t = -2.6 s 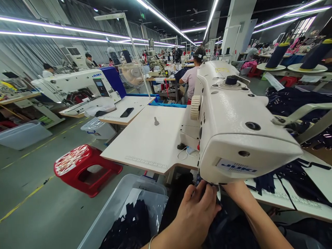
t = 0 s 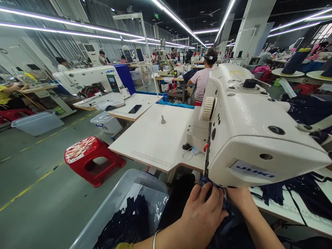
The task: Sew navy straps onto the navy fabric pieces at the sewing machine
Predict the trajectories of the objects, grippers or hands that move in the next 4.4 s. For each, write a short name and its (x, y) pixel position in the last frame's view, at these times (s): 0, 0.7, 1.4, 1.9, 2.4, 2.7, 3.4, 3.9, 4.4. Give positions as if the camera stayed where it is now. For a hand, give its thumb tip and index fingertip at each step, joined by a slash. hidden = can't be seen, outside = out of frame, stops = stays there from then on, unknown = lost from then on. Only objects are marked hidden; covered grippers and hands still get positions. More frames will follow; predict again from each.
navy patterned fabric piece: (231, 220) (227, 210) (233, 209) (212, 217) (224, 224) (226, 224) (232, 219) (239, 222) (231, 219)
left hand: (227, 212)/(224, 190) (224, 207)/(220, 188) (231, 235)/(221, 224) (205, 201)/(203, 200) (218, 209)/(223, 198) (221, 206)/(223, 194) (220, 206)/(222, 192) outside/(224, 194) (207, 214)/(210, 190)
right hand: (218, 174)/(216, 176) (228, 190)/(222, 192) unknown

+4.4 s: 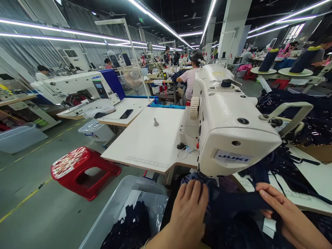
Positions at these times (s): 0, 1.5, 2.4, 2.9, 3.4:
navy patterned fabric piece: (224, 207) (215, 204) (217, 206) stops
left hand: (203, 206)/(204, 184) (203, 195)/(212, 186) (206, 195)/(213, 186) stops
right hand: (258, 190)/(254, 190) (218, 183)/(213, 181) (217, 178)/(216, 187) stops

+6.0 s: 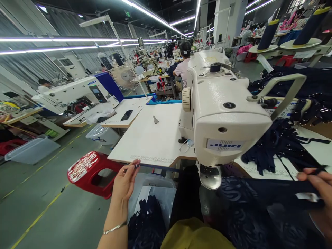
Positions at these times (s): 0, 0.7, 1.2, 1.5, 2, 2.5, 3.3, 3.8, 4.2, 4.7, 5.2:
navy patterned fabric piece: (257, 211) (257, 211) (225, 221) (223, 218) (223, 219) (224, 214) (222, 220) stops
navy strap with metal slider: (220, 174) (215, 187) (219, 193) (219, 193) (220, 196) (221, 192) (230, 196) (228, 195) (230, 196) (224, 191) (227, 194)
left hand: (136, 165)/(135, 169) (213, 190)/(214, 197) (216, 198)/(217, 197) (213, 196)/(217, 197) (217, 201)/(218, 202) (216, 203)/(217, 194) (219, 208)/(216, 211) (221, 210)/(221, 206) (220, 206)/(219, 209) (219, 211)/(222, 207) (218, 206)/(217, 211)

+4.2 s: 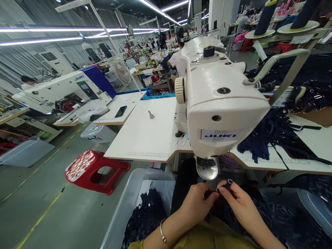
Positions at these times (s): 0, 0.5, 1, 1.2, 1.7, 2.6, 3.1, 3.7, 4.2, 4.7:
navy patterned fabric piece: (219, 207) (219, 206) (219, 208) (220, 211) (223, 212) (205, 179) (215, 181) stops
navy strap with metal slider: (226, 185) (220, 181) (223, 183) (223, 185) (234, 195) (216, 162) (216, 159) hidden hidden hidden
left hand: (216, 195)/(216, 197) (215, 199)/(218, 195) (214, 195)/(214, 199) (216, 196)/(217, 200) (218, 198)/(219, 197) (200, 169)/(203, 166) (210, 183)/(215, 173) (215, 178)/(212, 165) (215, 177)/(212, 164) (214, 177)/(208, 164)
right hand: (219, 186)/(216, 190) (218, 187)/(215, 189) (220, 189)/(216, 189) (221, 195)/(219, 192) (223, 200)/(223, 203) (210, 165)/(213, 164) (214, 155)/(212, 155) (212, 152)/(205, 153) (212, 151)/(207, 150) (208, 153)/(207, 153)

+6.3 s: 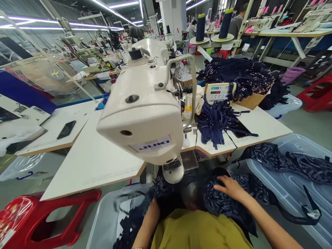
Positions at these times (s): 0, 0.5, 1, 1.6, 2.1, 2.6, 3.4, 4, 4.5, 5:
navy patterned fabric piece: (220, 197) (215, 198) (229, 205) (184, 209) (182, 189) (187, 190) (188, 194) (189, 193) (189, 193) (192, 186)
right hand: (215, 181)/(218, 180) (212, 181)/(210, 188) (227, 190)/(220, 196) (190, 204)/(183, 188) (181, 172)/(188, 176) (185, 165)/(183, 160) (179, 162)/(176, 163) (180, 162)/(179, 164) (181, 161)/(179, 155) (196, 173)/(196, 171)

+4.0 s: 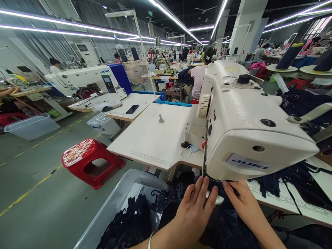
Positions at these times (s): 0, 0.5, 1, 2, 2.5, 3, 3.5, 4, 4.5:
navy patterned fabric piece: (226, 221) (226, 221) (226, 215) (223, 218) (221, 217) (226, 213) (229, 212) (224, 209) (230, 217)
navy strap with metal slider: hidden hidden hidden hidden hidden hidden (284, 183) (297, 188) outside
left hand: (211, 203)/(216, 189) (212, 202)/(213, 187) (215, 203)/(216, 188) (206, 210)/(218, 195) (207, 205)/(215, 189) (202, 196)/(215, 185) (201, 196)/(220, 188) (202, 199)/(214, 189) (215, 221)/(224, 194)
right hand: (223, 182)/(219, 184) (223, 182)/(220, 175) (231, 204)/(228, 202) (225, 181)/(225, 183) (223, 179)/(223, 180) (231, 176)/(229, 179) (279, 169)/(277, 169) (299, 172)/(299, 180) outside

